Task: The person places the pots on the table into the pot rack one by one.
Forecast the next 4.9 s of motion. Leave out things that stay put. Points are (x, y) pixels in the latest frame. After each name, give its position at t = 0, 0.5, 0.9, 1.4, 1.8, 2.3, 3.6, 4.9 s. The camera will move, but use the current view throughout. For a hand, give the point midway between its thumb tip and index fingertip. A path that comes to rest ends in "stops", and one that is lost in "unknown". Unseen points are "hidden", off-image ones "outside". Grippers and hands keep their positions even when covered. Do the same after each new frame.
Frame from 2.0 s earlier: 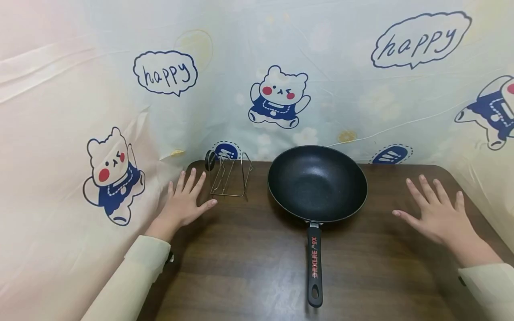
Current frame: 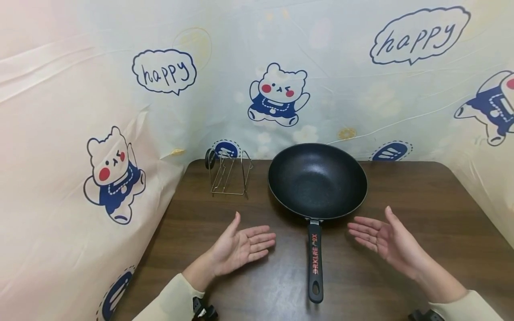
black wok with long handle: (317, 183) (317, 183) (317, 183) (317, 183) (317, 183) (317, 183) (312, 156) (258, 130)
left hand: (246, 221) (275, 241) (295, 259) (309, 264) (314, 263) (311, 263) (306, 272) (263, 248)
right hand: (365, 214) (341, 220) (326, 222) (309, 223) (302, 223) (299, 225) (290, 214) (251, 199)

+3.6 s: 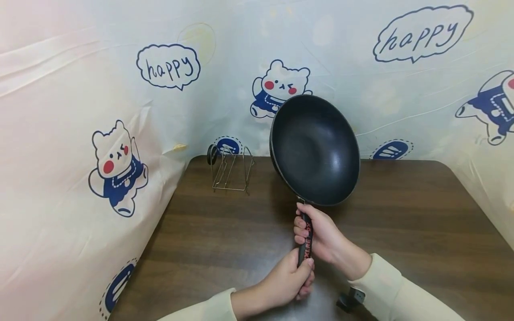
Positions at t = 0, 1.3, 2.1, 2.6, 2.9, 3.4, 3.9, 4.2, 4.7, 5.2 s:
black wok with long handle: (314, 152) (261, 126) (224, 104) (225, 117) (230, 125) (234, 133) (237, 140) (241, 141) stops
left hand: (306, 266) (265, 242) (240, 230) (239, 233) (241, 235) (244, 239) (244, 244) (247, 243) (248, 243) (243, 236)
right hand: (291, 209) (253, 194) (226, 183) (226, 189) (229, 191) (233, 197) (233, 201) (235, 200) (230, 199) (245, 199)

